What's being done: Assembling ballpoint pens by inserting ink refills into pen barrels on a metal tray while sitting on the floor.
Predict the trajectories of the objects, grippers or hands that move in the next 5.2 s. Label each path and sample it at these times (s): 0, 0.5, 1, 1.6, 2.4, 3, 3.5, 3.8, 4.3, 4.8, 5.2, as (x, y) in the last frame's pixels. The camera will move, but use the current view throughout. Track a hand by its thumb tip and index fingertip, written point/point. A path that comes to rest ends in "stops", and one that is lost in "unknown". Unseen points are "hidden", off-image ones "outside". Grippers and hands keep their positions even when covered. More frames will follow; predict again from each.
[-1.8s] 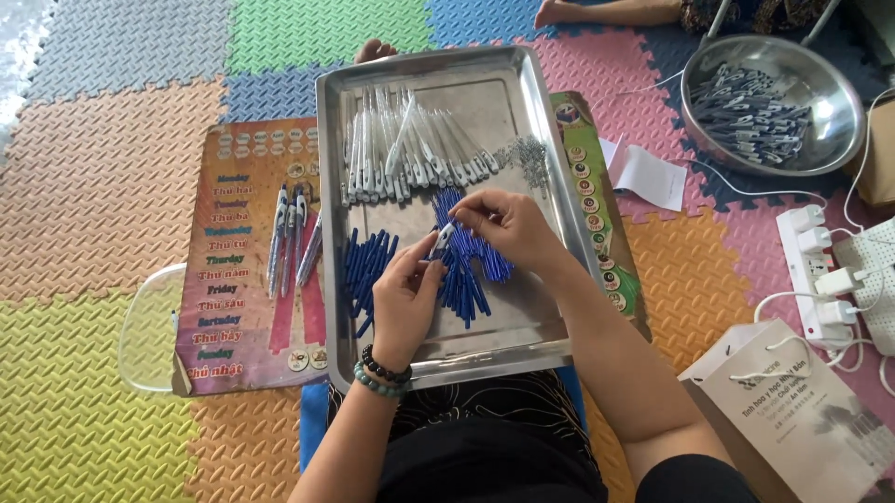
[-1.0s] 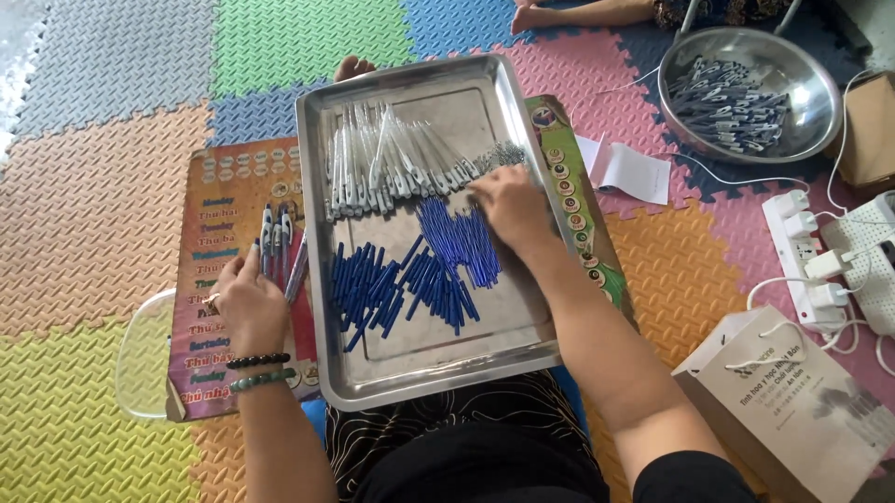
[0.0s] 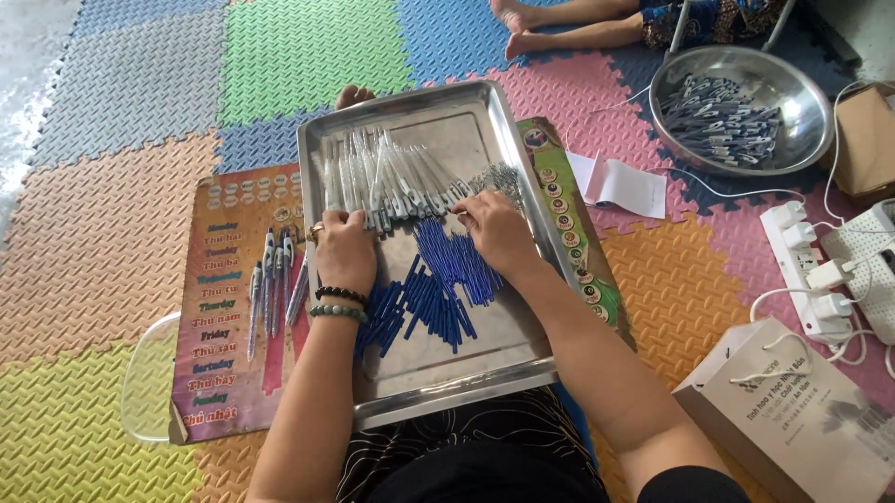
clear pen with white grip: hidden (332, 210) (415, 239) (428, 248) (393, 232) (396, 238) (399, 240) (392, 240) (391, 238) (428, 248) (431, 252)
blue ink refill: hidden hidden hidden hidden hidden hidden hidden (460, 255) (468, 206) (472, 199) (454, 214)
left hand: (372, 235)/(361, 218) (328, 217)/(319, 192) (422, 246)/(411, 226) (434, 252)/(426, 238) (390, 239)/(383, 210) (393, 242)/(391, 217) (393, 242)/(404, 222) (385, 238)/(394, 227) (391, 236)/(390, 223) (427, 251)/(434, 238) (429, 253)/(434, 243)
right hand: (460, 216)/(456, 212) (457, 214)/(458, 208) (442, 212)/(451, 203) (434, 232)/(442, 222) (461, 260)/(454, 241) (460, 250)/(445, 244) (460, 243)/(443, 238) (464, 237)/(447, 222) (451, 227)/(451, 216) (454, 214)/(458, 210) (438, 238)/(445, 235)

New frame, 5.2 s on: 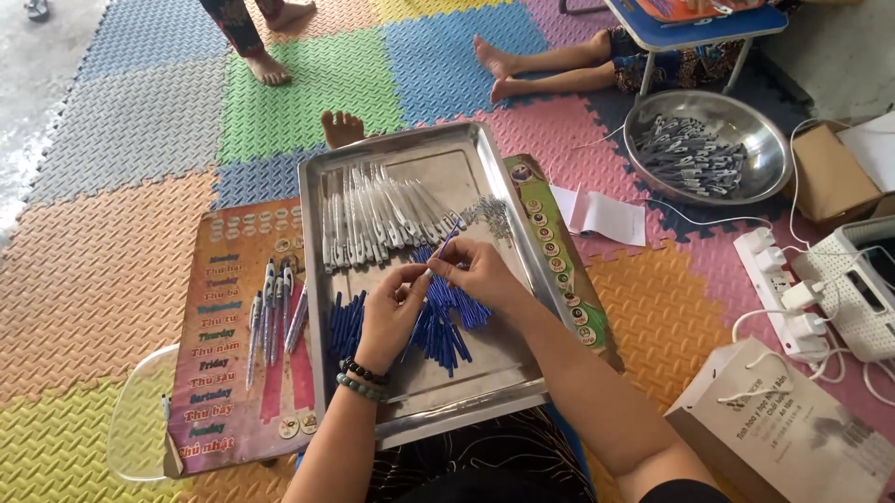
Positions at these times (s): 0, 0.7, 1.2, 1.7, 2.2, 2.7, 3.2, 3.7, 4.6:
clear pen with white grip: (424, 278) (424, 276) (353, 287) (347, 283) (348, 268) (434, 279) (433, 279) (434, 274) (438, 272)
left hand: (422, 279)/(426, 270) (424, 282)/(427, 273) (324, 258)/(336, 242) (318, 263)/(329, 244) (332, 265)/(339, 246) (428, 286)/(436, 268) (432, 290)/(437, 262) (428, 288)/(433, 268) (427, 286)/(437, 270)
right hand: (431, 265)/(437, 263) (429, 264)/(436, 258) (429, 284)/(431, 283) (418, 315)/(420, 310) (411, 317)/(422, 312) (449, 249)/(447, 223) (451, 242)/(460, 229) (443, 245)/(450, 229) (454, 231)/(456, 219)

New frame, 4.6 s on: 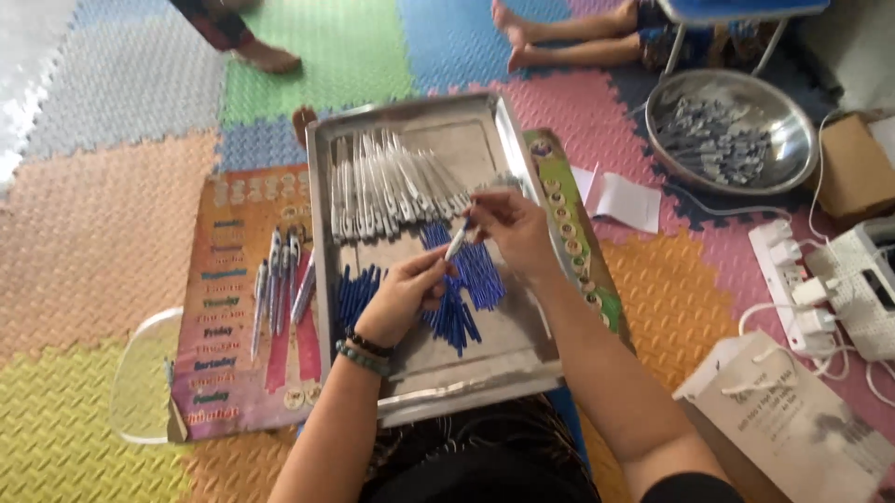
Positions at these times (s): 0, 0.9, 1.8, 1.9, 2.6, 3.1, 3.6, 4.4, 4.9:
clear pen with white grip: (453, 249) (456, 243) (459, 239) (458, 236) (458, 244) (448, 245) (449, 250) (258, 279) (257, 295)
left hand: (442, 262)/(452, 246) (440, 259)/(451, 241) (438, 255)/(450, 240) (436, 252)/(448, 238) (443, 260)/(450, 242) (443, 262)/(450, 243) (449, 261)/(455, 238) (277, 284)/(252, 275) (267, 276)/(246, 260)
right hand: (472, 208)/(474, 195) (481, 205)/(483, 198) (473, 211)/(470, 218) (466, 215)/(465, 222) (463, 219)/(472, 232) (459, 222)/(467, 225) (461, 221)/(478, 235) (490, 231)/(486, 218) (506, 213)/(503, 206)

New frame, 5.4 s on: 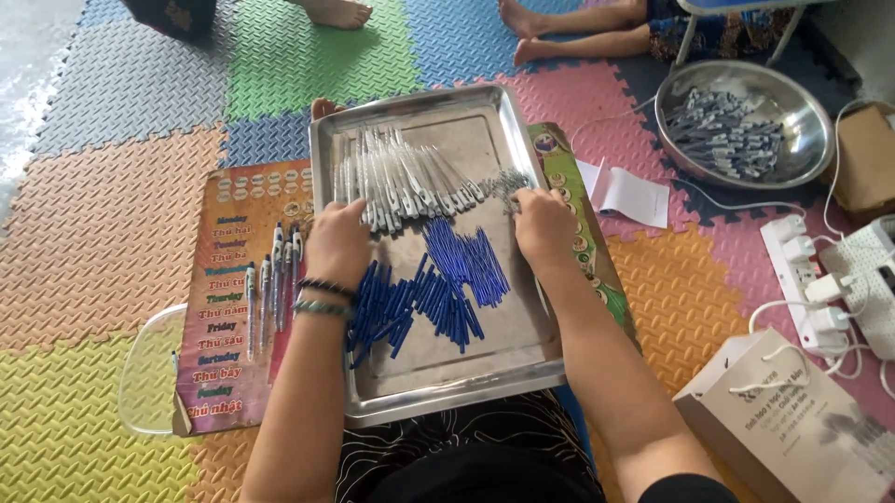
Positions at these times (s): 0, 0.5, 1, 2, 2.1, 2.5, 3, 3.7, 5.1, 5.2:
clear pen with white grip: hidden hidden (352, 176) (415, 228) (417, 228) (412, 224) (440, 234) (443, 237) (431, 230) (433, 228)
left hand: (370, 227)/(367, 205) (391, 208)/(379, 206) (362, 171)/(355, 174) (419, 227)/(422, 224) (418, 227)/(422, 224) (409, 225)/(420, 219) (436, 238)/(440, 225) (437, 241)/(442, 229) (420, 234)/(431, 213) (421, 234)/(432, 214)
right hand: (516, 216)/(515, 202) (515, 207)/(510, 193) (510, 185)/(523, 194) (503, 221)/(504, 214) (504, 219)/(507, 215) (502, 214)/(495, 202) (465, 210)/(476, 197) (452, 221)/(451, 217) (478, 205)/(473, 201) (476, 205)/(472, 204)

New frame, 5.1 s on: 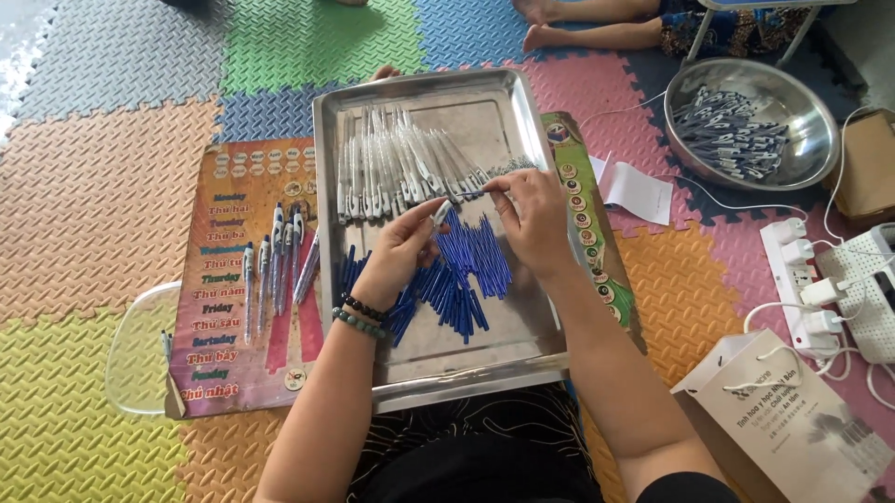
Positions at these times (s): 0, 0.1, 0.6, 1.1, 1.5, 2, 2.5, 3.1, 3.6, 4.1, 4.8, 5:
clear pen with white grip: (439, 215) (441, 214) (446, 223) (456, 229) (460, 231) (223, 205) (376, 217) (437, 222) (469, 234) (465, 245) (446, 270) (445, 269)
dark blue plastic pen tube: hidden hidden hidden hidden hidden hidden hidden (495, 193) (488, 198) (482, 205) (467, 220) (461, 222)
left hand: (428, 219)/(440, 199) (429, 220)/(441, 199) (434, 226)/(447, 206) (444, 235)/(456, 215) (446, 239)/(455, 221) (193, 197)/(150, 194) (363, 194)/(336, 162) (439, 224)/(434, 194) (468, 251)/(467, 221) (465, 255)/(467, 226) (450, 261)/(457, 240) (449, 259)/(458, 240)
right hand: (491, 192)/(485, 188) (488, 192)/(484, 190) (484, 196)/(485, 196) (470, 211)/(472, 209) (461, 214)/(442, 198) (444, 316)/(441, 300) (447, 287)/(450, 279) (489, 192)/(499, 175) (474, 200)/(495, 177) (471, 208)/(484, 191) (473, 206)/(471, 202) (465, 211)/(463, 210)

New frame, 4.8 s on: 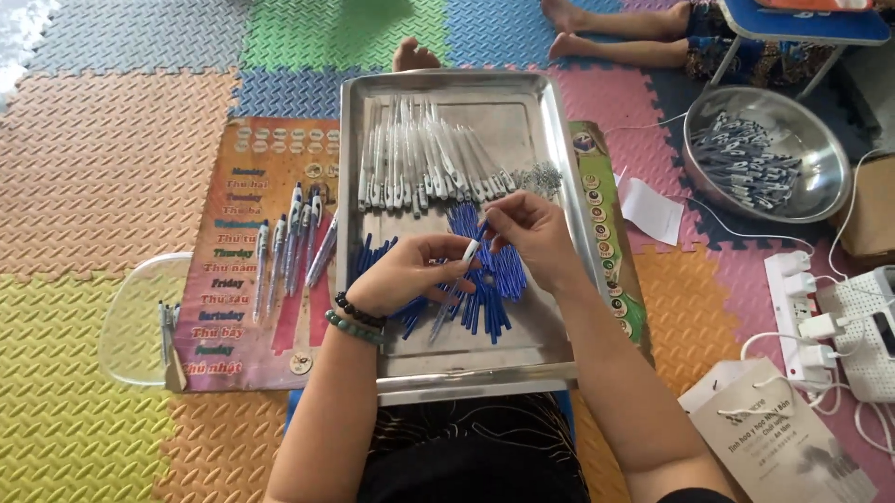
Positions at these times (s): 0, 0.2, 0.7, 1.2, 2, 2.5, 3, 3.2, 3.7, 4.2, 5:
clear pen with white grip: (459, 277) (458, 276) (460, 273) (461, 274) (274, 224) (285, 258) stops
clear pen barrel with white grip: hidden hidden hidden hidden hidden hidden hidden hidden hidden (473, 161) (475, 233)
left hand: (463, 267)/(470, 247) (462, 266)/(471, 247) (461, 259)/(473, 241) (462, 259)/(471, 242) (278, 238)/(259, 214) (387, 179)/(391, 153) (426, 177)/(444, 175) (428, 177)/(441, 178) (423, 180)/(438, 181) (470, 167)/(484, 142) (473, 243)/(473, 223)
right hand: (490, 214)/(488, 210) (483, 219)/(480, 218) (480, 220)/(476, 224) (476, 221)/(475, 230) (520, 211)/(528, 212) (527, 216)/(527, 203) (523, 208)/(522, 199) (522, 208)/(522, 199) (522, 208)/(522, 199) (528, 195)/(528, 180) (485, 211)/(493, 204)

